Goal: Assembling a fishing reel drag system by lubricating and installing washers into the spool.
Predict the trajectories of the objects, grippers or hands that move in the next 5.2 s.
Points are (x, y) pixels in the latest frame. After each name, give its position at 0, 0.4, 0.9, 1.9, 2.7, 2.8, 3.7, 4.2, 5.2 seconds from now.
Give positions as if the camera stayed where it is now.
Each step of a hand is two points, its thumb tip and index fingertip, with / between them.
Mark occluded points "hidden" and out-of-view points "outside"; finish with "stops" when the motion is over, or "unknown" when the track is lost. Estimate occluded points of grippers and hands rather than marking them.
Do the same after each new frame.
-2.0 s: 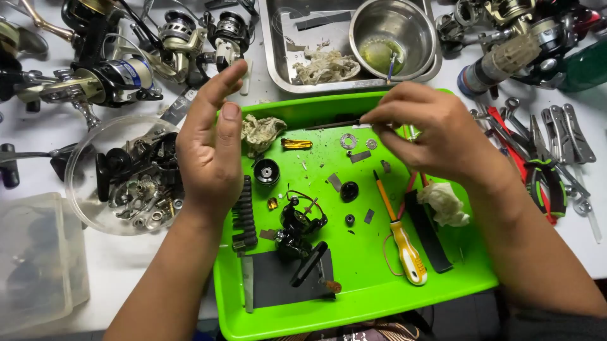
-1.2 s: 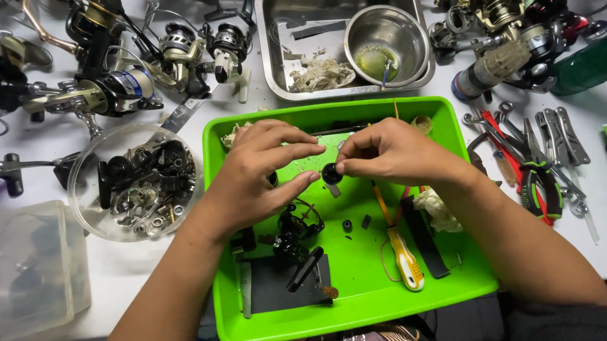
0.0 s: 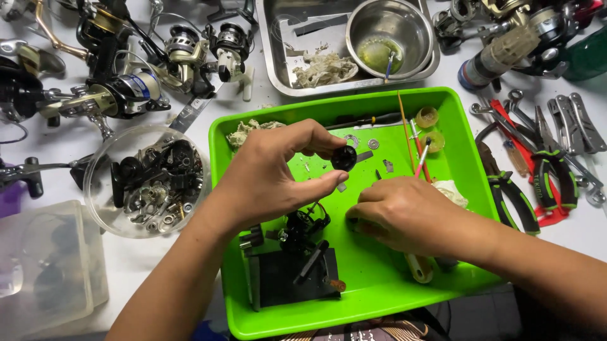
round black drag knob cap: (343, 158) (334, 159) (333, 149) (337, 155) (339, 160) stops
small black cylindrical bushing: (352, 224) (370, 179) (339, 149) (342, 154) (343, 158) (342, 159) (343, 163) stops
left hand: (345, 179)/(342, 151) (341, 179)/(326, 158) (343, 174)/(330, 147) (343, 183)/(334, 152) (345, 187)/(332, 159) (345, 187)/(332, 161) (343, 189)/(333, 164) stops
right hand: (361, 227)/(353, 216) (370, 183)/(362, 175) (344, 157)/(347, 144) (347, 165)/(346, 151) (350, 170)/(341, 159) (349, 170)/(341, 158) (351, 171)/(347, 160) (346, 173)/(350, 163) (352, 172)/(349, 161)

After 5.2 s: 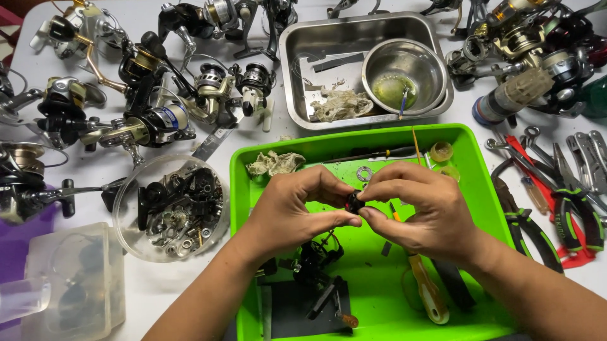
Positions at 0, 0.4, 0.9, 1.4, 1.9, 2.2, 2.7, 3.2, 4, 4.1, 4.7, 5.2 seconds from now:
round black drag knob cap: (353, 202) (353, 201) (351, 202) (351, 196) (350, 196) (349, 195) (349, 199) (340, 203) (325, 194) stops
small black cylindrical bushing: (357, 202) (357, 202) (355, 202) (355, 197) (353, 196) (352, 194) (352, 197) (341, 202) (326, 193) (329, 193) (331, 195) (341, 196)
left hand: (357, 226)/(349, 198) (357, 226)/(350, 197) (356, 227)/(349, 198) (354, 214)/(353, 190) (349, 204)/(346, 184) (348, 203)/(346, 187) (347, 206)/(346, 180) (339, 211)/(337, 186) (323, 201)/(330, 174) (325, 200)/(331, 175) (328, 198)/(328, 175) (329, 202)/(330, 181)
right hand: (364, 208)/(361, 197) (363, 208)/(361, 197) (360, 209)/(362, 198) (359, 208)/(360, 193) (363, 194)/(356, 185) (361, 195)/(354, 185) (363, 204)/(354, 185) (351, 225)/(342, 197) (344, 229)/(346, 173) (344, 224)/(346, 168) (347, 188)/(352, 183) (336, 208)/(331, 192)

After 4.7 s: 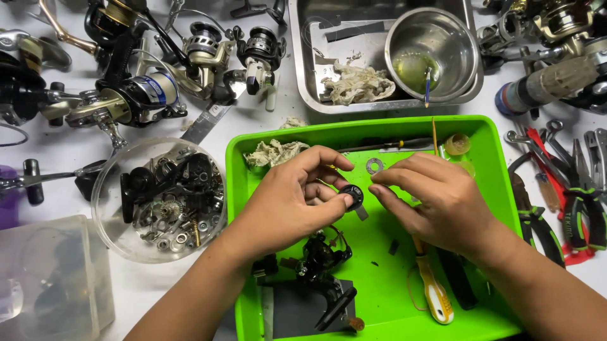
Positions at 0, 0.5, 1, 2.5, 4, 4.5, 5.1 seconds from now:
round black drag knob cap: (351, 197) (349, 197) (355, 198) (354, 178) (363, 199) stops
small black cylindrical bushing: (353, 196) (363, 197) (373, 198) (363, 186) hidden hidden hidden
left hand: (350, 200)/(350, 172) (351, 203)/(351, 178) (356, 207)/(360, 185) (354, 190)/(352, 162) (372, 212)/(369, 193) (366, 203)/(365, 189) (356, 201)/(359, 192)
right hand: (371, 187)/(377, 182) (358, 211)/(355, 193) (375, 205)/(376, 195) (373, 193)/(361, 178) (373, 194)/(367, 202) (369, 201)/(366, 200) (362, 206)/(362, 201)

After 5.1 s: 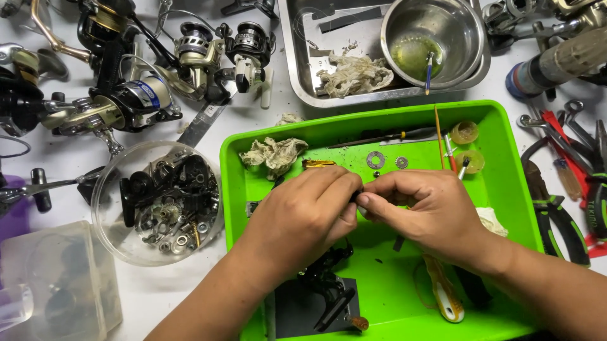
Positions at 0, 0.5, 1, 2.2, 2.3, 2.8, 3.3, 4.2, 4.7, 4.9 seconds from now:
round black drag knob cap: (357, 195) (354, 187) (353, 192) (353, 189) (354, 190) (354, 192) (355, 190) (352, 184) (354, 188) (353, 190)

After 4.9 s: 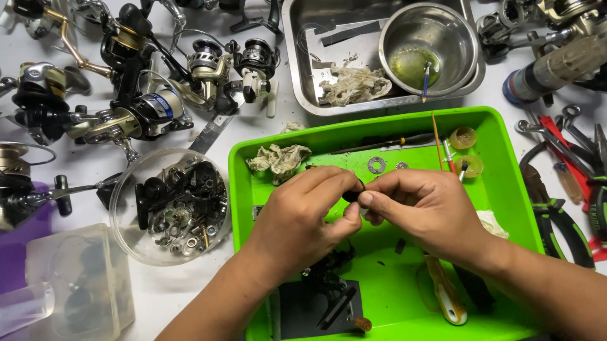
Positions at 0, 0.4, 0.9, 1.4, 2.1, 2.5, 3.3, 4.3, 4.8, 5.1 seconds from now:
round black drag knob cap: (353, 192) (355, 186) (354, 185) (346, 180) (341, 175) (341, 173) (342, 175) stops
screwdriver with clear amber handle: (561, 170) (561, 170) (561, 170) (561, 170) (561, 170) (561, 170) outside outside (476, 128) (467, 138)
left hand: (355, 200)/(356, 189) (356, 200)/(356, 191) (359, 199)/(352, 170) (351, 197)/(355, 164) (348, 191)/(333, 168) (347, 191)/(344, 160) (349, 194)/(350, 161) (355, 203)/(348, 168) stops
right hand: (365, 200)/(363, 201) (368, 197)/(364, 195) (370, 189)/(362, 192) (421, 163)/(421, 166) outside outside outside (538, 130)/(561, 123) (385, 163)/(395, 152) (383, 169)/(391, 160)

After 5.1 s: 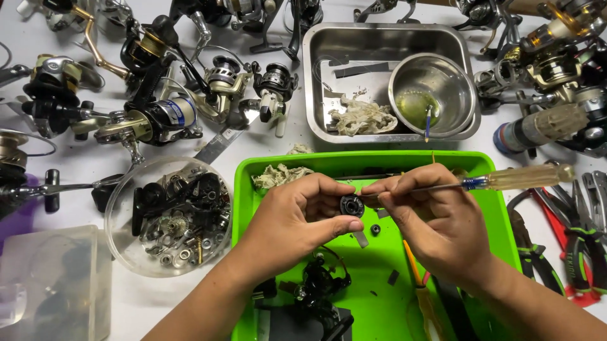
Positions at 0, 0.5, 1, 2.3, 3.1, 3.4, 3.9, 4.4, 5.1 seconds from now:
round black drag knob cap: (351, 207) (350, 207) (353, 211) (359, 220) (358, 214) (357, 207) (347, 192) (350, 197) (351, 200)
screwdriver with clear amber handle: (470, 184) (469, 196) (481, 206) (499, 207) (499, 217) (497, 220) (473, 222) (483, 233) (484, 229)
left hand: (359, 229)/(357, 196) (361, 227)/(359, 198) (357, 227)/(358, 198) (364, 240)/(365, 209) (363, 232)/(368, 197) (364, 231)/(369, 190) (357, 213)/(361, 173) (362, 219)/(361, 181) (360, 222)/(359, 182)
right hand: (388, 202)/(397, 194) (383, 207)/(397, 202) (389, 215)/(403, 211) (400, 217)/(421, 215) (397, 217)/(421, 214) (396, 213)/(418, 212) (379, 210)/(399, 206) (385, 211)/(408, 208) (385, 213)/(402, 211)

